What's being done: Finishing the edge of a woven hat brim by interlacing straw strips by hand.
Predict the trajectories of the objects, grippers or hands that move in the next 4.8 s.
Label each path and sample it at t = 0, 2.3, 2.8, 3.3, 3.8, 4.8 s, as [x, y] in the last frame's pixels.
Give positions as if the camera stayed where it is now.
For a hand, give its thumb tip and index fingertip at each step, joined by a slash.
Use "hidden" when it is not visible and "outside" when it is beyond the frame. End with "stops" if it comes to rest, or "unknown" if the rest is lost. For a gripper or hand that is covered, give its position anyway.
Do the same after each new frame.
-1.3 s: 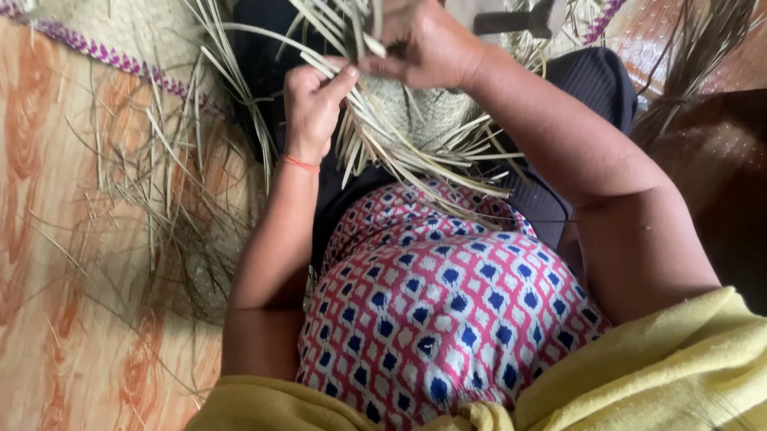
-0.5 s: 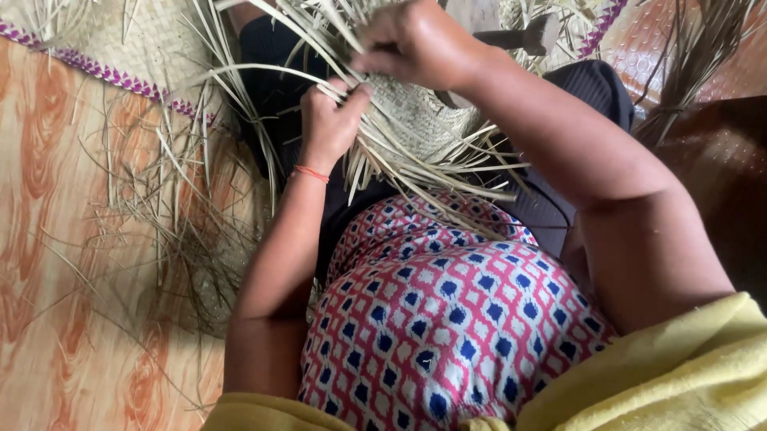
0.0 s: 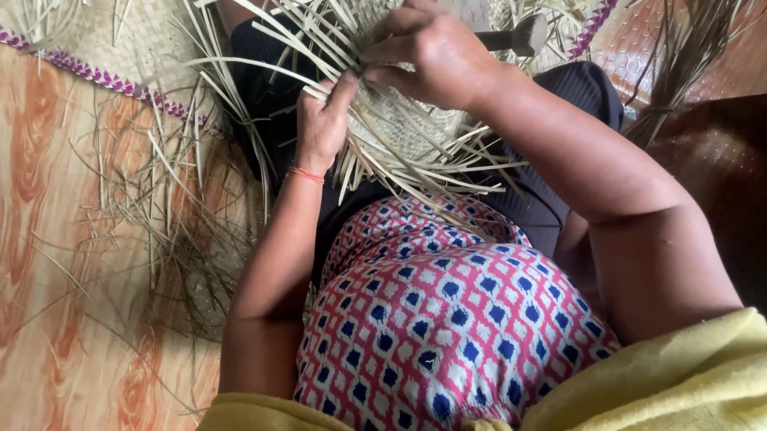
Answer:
partly woven straw hat: [413, 102] [409, 97] [408, 92] [402, 91] [406, 95] [400, 97]
left hand: [350, 81]/[352, 108] [374, 109]/[374, 108] [348, 69]/[364, 59] [354, 87]/[379, 82] [370, 95]/[372, 81] [374, 85]/[353, 90]
right hand: [374, 81]/[370, 67] [702, 188]/[677, 177] [643, 223]/[649, 212] [538, 16]/outside [390, 51]/[378, 47] [525, 12]/[509, 19]

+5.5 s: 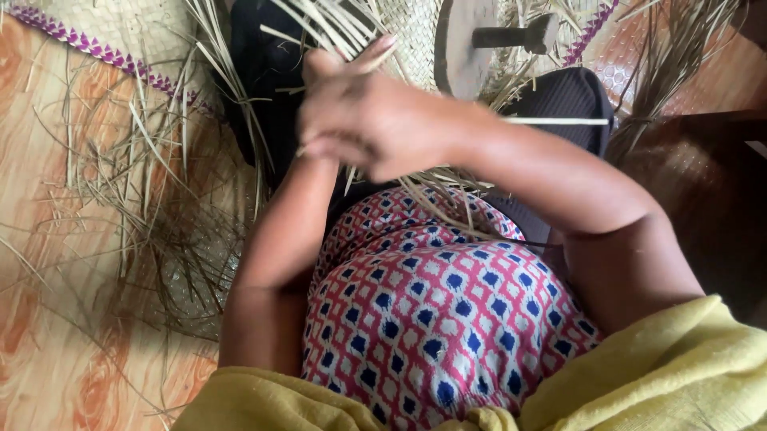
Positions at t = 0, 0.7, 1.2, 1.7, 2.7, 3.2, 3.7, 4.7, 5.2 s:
partly woven straw hat: [417, 66] [415, 92] [408, 85] [401, 89] [399, 104] [398, 109] [400, 108] [395, 106] [406, 110]
left hand: [363, 87]/[360, 70] [321, 100]/[324, 89] [334, 88]/[331, 93] [340, 90]/[337, 92] [344, 101]/[352, 96] [341, 89]/[354, 84] [349, 94]/[349, 102] [341, 85]/[351, 83] [346, 84]/[348, 80]
right hand: [319, 147]/[330, 147] [315, 174]/[308, 169] [337, 185]/[312, 189] [393, 109]/[369, 33] [344, 88]/[350, 74] [366, 99]/[350, 100] [327, 66]/[336, 55] [356, 83]/[357, 87] [347, 76]/[358, 70]

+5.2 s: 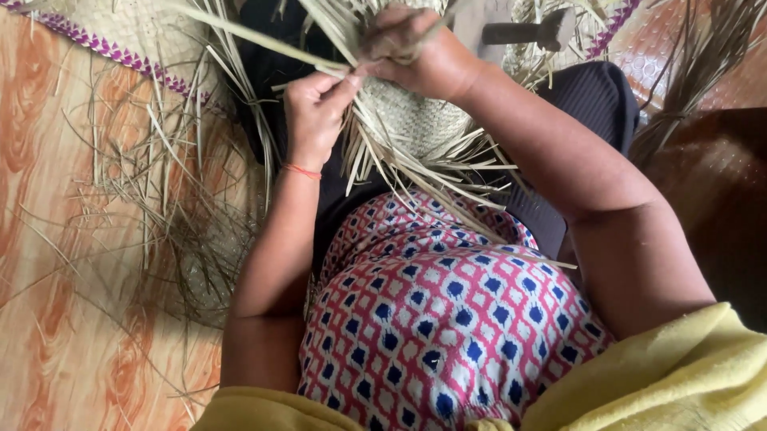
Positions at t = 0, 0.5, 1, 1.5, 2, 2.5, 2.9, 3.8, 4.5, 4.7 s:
left hand: [356, 80]/[359, 76] [357, 70]/[359, 95] [361, 76]/[365, 74] [363, 72]/[368, 71] [367, 76]/[365, 91] [368, 73]/[364, 74] [367, 78]/[369, 78] [377, 78]/[366, 55] [379, 70]/[377, 64] [381, 67]/[358, 72]
right hand: [357, 71]/[368, 65] [370, 68]/[370, 69] [359, 63]/[374, 45] [384, 70]/[377, 60] [370, 61]/[375, 53] [378, 62]/[376, 47] [385, 62]/[377, 53] [364, 44]/[353, 37] [394, 52]/[393, 47] [361, 26]/[369, 18]

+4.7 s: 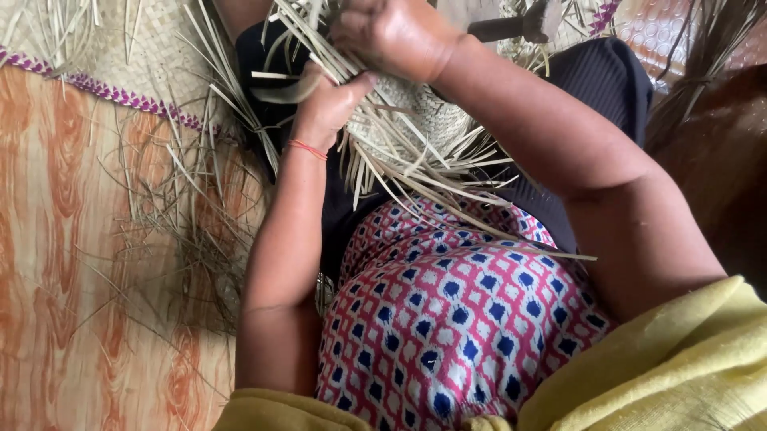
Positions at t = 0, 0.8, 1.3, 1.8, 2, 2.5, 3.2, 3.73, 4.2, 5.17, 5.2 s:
partly woven straw hat: [419, 96] [420, 93] [416, 93] [412, 90] [401, 75] [402, 70] [409, 73] [403, 77] [403, 84] [416, 102] [416, 102]
wooden disc weight with handle: [485, 29] [485, 29] [485, 29] [485, 29] [485, 29] [485, 29] [469, 23] [467, 13] [462, 19] [458, 38] [458, 38]
left hand: [370, 75]/[348, 84] [384, 72]/[366, 84] [361, 66]/[358, 74] [361, 80]/[351, 83] [345, 47]/[352, 67] [360, 66]/[352, 98] [378, 54]/[345, 93] [387, 74]/[389, 87] [379, 85]/[380, 85] [378, 92]/[355, 64] [375, 89]/[353, 65]
right hand: [342, 40]/[349, 31] [368, 44]/[359, 33] [364, 55]/[372, 50] [366, 136]/[352, 115] [376, 202]/[334, 170] [400, 182]/[373, 169] [556, 6]/outside outside outside [375, 86]/[374, 78] [374, 83]/[376, 76]

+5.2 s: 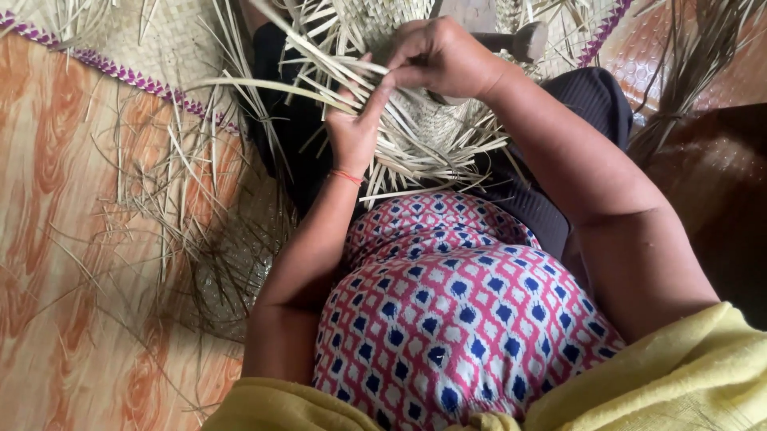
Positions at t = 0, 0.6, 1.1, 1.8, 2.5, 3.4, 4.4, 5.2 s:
partly woven straw hat: [425, 105] [421, 93] [411, 98] [415, 125] stops
left hand: [386, 90]/[366, 64] [349, 106]/[350, 117] [348, 120]/[349, 121] [324, 166]/[326, 160] [350, 107]/[353, 114] [348, 117]/[351, 118] [356, 117]/[358, 117] [358, 114]/[367, 112]
right hand: [387, 82]/[390, 76] [353, 196]/[351, 192] [368, 209]/[370, 199] [366, 101]/[349, 99] [352, 81]/[321, 71] [368, 103]/[349, 108] [355, 110]/[349, 98] [376, 118]/[366, 113]

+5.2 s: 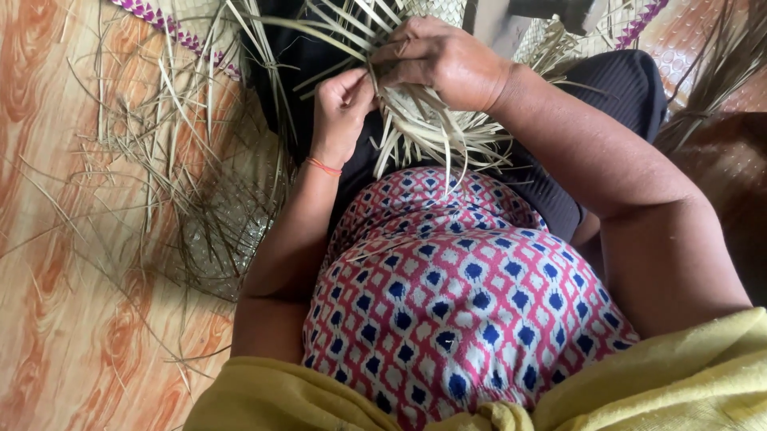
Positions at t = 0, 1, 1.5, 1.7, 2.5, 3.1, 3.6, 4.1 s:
partly woven straw hat: [437, 96] [446, 25] [452, 11] [450, 16] [444, 50] [442, 74] [443, 86] [442, 92]
left hand: [374, 82]/[383, 81] [294, 18]/outside outside outside [368, 84]/[368, 80] [378, 80]/[386, 77] [375, 77]/[374, 69] [374, 69]/[381, 66]
right hand: [395, 87]/[385, 81] [402, 87]/[389, 84] [408, 92]/[395, 89] [406, 94]/[395, 91] [404, 95]/[394, 89] [393, 74]/[389, 67] [383, 61]/[389, 43] [400, 59]/[394, 56]

